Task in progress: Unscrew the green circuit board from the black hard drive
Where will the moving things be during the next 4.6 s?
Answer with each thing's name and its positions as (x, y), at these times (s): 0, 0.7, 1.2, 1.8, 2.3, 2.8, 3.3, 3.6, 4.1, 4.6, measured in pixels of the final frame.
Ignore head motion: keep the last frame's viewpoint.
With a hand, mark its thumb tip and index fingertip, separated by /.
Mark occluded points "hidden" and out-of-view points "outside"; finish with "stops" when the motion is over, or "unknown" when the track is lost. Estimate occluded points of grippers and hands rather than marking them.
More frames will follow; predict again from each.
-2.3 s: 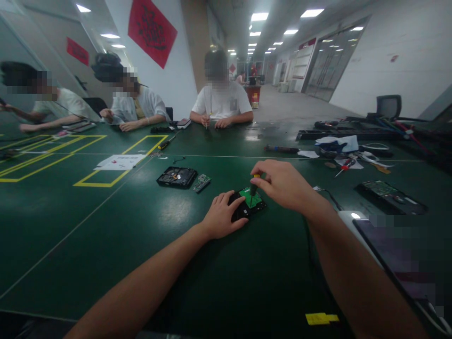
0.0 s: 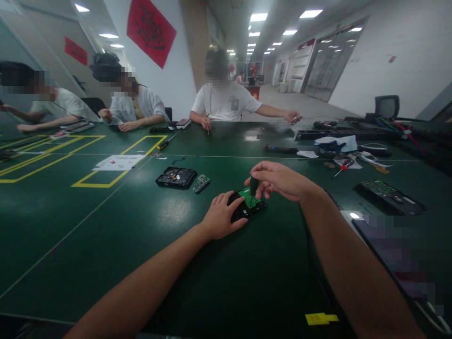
right hand: (251, 174)/(252, 174) (251, 171)/(251, 172) (251, 173)/(248, 174) (249, 173)/(246, 176) (248, 170)/(249, 172) (250, 174)/(244, 177) (248, 174)/(248, 173) (248, 176)/(246, 175) (243, 177)/(243, 177) (245, 178)/(247, 175)

